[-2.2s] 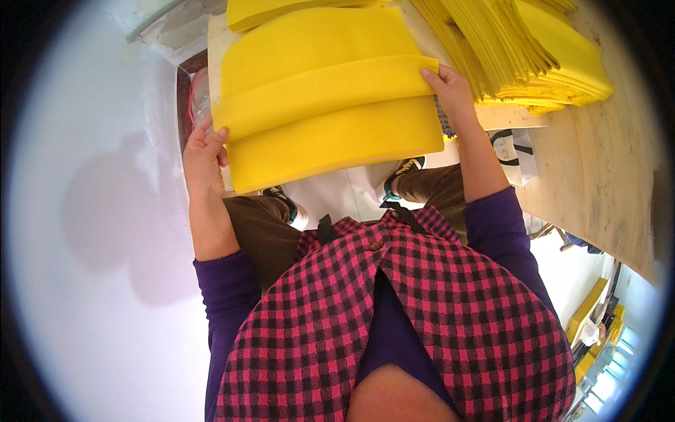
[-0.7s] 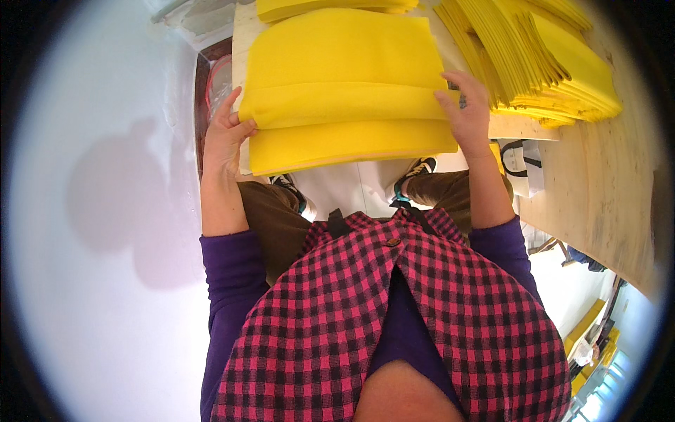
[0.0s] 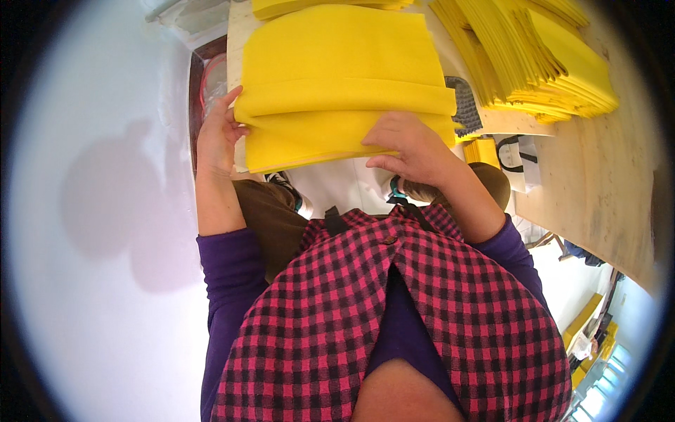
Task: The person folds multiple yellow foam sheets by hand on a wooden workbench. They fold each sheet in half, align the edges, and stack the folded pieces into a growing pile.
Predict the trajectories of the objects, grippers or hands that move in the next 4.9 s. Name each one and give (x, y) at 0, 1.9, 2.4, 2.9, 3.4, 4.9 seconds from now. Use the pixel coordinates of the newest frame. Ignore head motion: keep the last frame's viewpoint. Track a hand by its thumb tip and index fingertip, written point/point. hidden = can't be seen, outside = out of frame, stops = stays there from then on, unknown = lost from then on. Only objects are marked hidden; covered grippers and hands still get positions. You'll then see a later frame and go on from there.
left hand: (223, 99)/(241, 90) (235, 105)/(242, 90) (254, 126)/(251, 102) (254, 132)/(260, 120) (251, 129)/(255, 118) (242, 106)/(243, 111)
right hand: (371, 163)/(371, 143) (371, 121)/(368, 107) (369, 107)/(373, 105) (385, 140)/(378, 121) (440, 139)/(432, 115) (433, 83)/(440, 77)

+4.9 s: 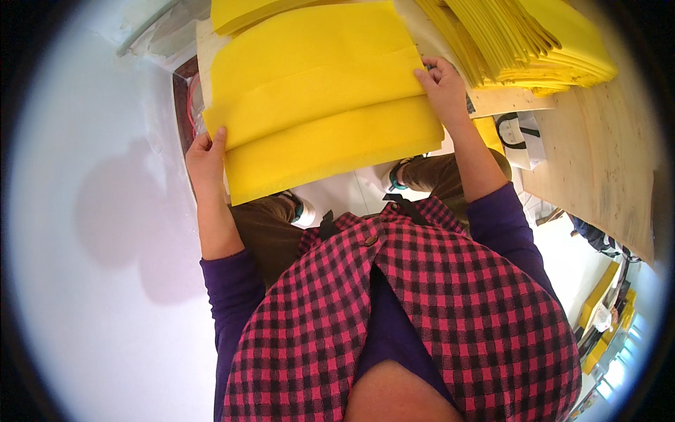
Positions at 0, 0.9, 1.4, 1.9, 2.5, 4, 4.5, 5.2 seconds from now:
stack of yellow foam sheets: (332, 145) (332, 145) (332, 145) (332, 145) (332, 145) (332, 145) (332, 145) (349, 141)
left hand: (221, 128)/(224, 132) (228, 127)/(227, 137) (231, 124)/(230, 133) (232, 126)/(230, 135) (306, 101)/(296, 77) (278, 109)/(244, 91) unknown
right hand: (416, 71)/(422, 63) (415, 64)/(426, 47) (272, 129)/(276, 82) (339, 111)/(357, 68) (345, 109)/(361, 69) (335, 107)/(353, 69) (425, 100)/(416, 97) (415, 71)/(410, 71)

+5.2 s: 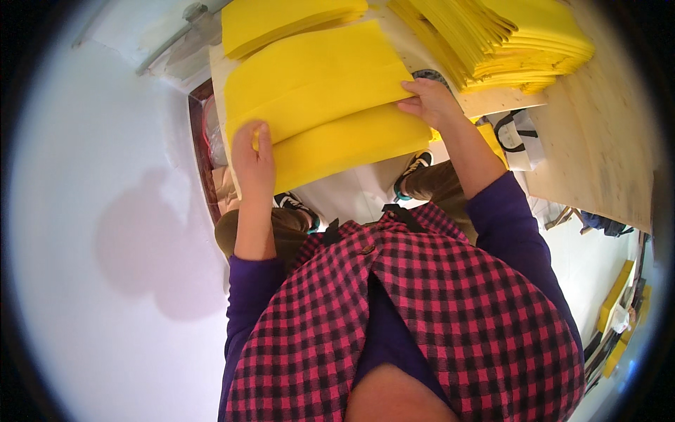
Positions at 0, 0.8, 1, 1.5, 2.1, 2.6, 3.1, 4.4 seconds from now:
bunch of yellow foam sheets: (316, 84) (319, 82) (321, 85) (318, 87) (319, 94) (320, 104) (322, 98) (323, 91)
left hand: (268, 130)/(254, 117) (218, 136)/(230, 129) (217, 120)/(230, 116) (235, 87)/(238, 80) (229, 113)/(230, 107) (210, 110)/(217, 100) (282, 97)/(278, 79) (288, 111)/(281, 88)
right hand: (402, 80)/(399, 82) (408, 76)/(401, 83) (404, 62)/(399, 72) (380, 41)/(380, 45) (389, 49)/(387, 49) (392, 56)/(391, 57) (393, 52)/(389, 52) (363, 65)/(368, 43)

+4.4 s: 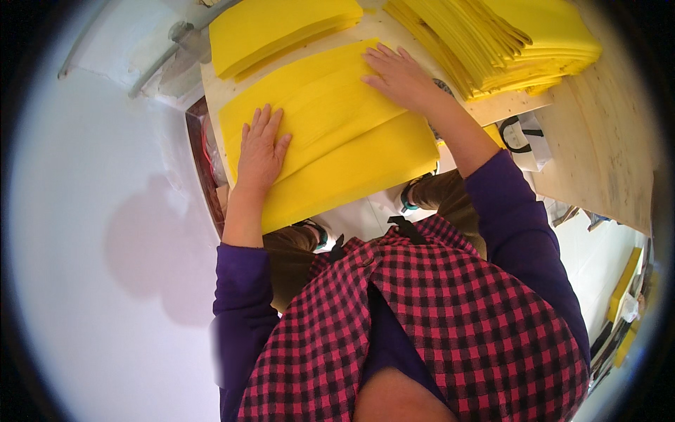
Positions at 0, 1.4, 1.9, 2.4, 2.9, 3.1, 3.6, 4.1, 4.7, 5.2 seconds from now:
left hand: (287, 136)/(278, 111) (316, 104)/(292, 86) (251, 139)/(228, 129) (237, 145)/(228, 135) (231, 141)/(225, 138) (225, 138)/(220, 133) (222, 138)/(215, 124) (221, 140)/(217, 126) (221, 138)/(220, 127) (217, 146)/(211, 132)
right hand: (363, 80)/(365, 54) (349, 92)/(364, 60) (349, 90)/(363, 60) (369, 70)/(368, 56) (378, 71)/(377, 53) (379, 64)/(383, 49) (414, 41)/(393, 42) (405, 52)/(388, 49) (404, 53)/(389, 51) (390, 59)/(397, 44)

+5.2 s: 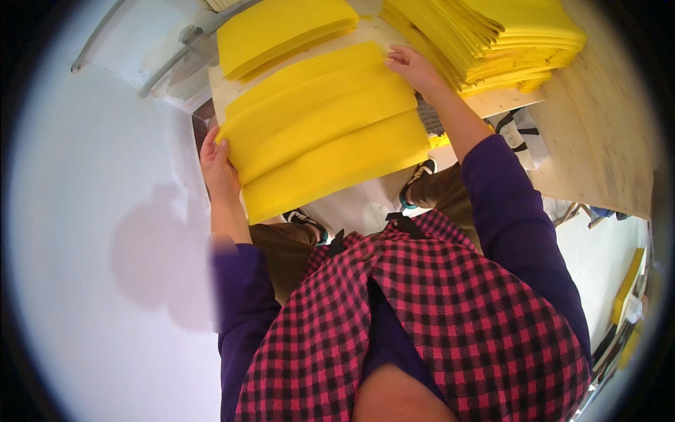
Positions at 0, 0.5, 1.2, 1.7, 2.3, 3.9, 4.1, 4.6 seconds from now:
bunch of yellow foam sheets: (316, 114) (316, 113) (316, 113) (318, 105) (384, 104) (483, 182) (395, 162) (340, 142)
left hand: (224, 139)/(219, 127) (224, 140)/(218, 128) (223, 135)/(217, 122) (213, 131)/(208, 116) (240, 106)/(242, 90) (353, 116)/(351, 94) (224, 129)/(228, 112) (234, 133)/(237, 124)
right hand: (384, 60)/(391, 47) (381, 67)/(384, 61) (386, 59)/(379, 57) (402, 50)/(397, 42) (499, 83)/(494, 70) (586, 180)/(585, 166) (512, 105)/(504, 91) (397, 72)/(399, 65)

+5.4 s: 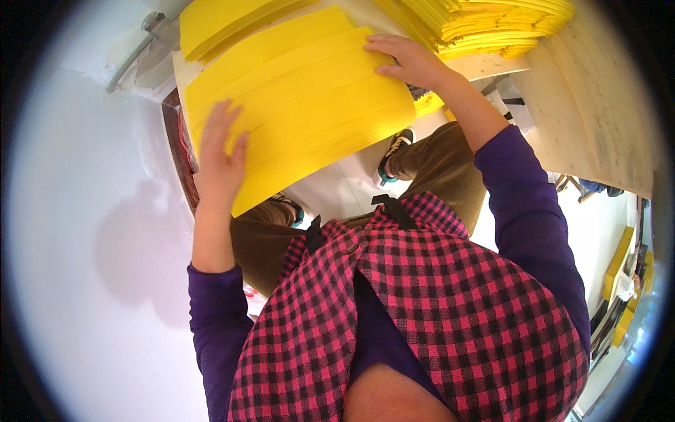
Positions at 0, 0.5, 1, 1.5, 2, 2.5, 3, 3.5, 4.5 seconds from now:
bunch of yellow foam sheets: (311, 105) (308, 107) (307, 108) (306, 111) (302, 103) (298, 101) (298, 107) (295, 101) (285, 103)
left hand: (242, 136)/(238, 111) (325, 137)/(317, 116) (323, 137)/(314, 120) (325, 139)/(315, 121) (327, 140)/(317, 122) (324, 139)/(317, 118) (281, 183)/(277, 144) (248, 190)/(244, 160) (218, 183)/(223, 171)
right hand: (381, 68)/(368, 45) (373, 69)/(367, 52) (353, 104)/(352, 91) (350, 105)/(351, 88) (338, 77)/(330, 56) (335, 72)/(323, 38) (363, 144)/(341, 110) (360, 123)/(347, 111) (372, 121)/(360, 113)

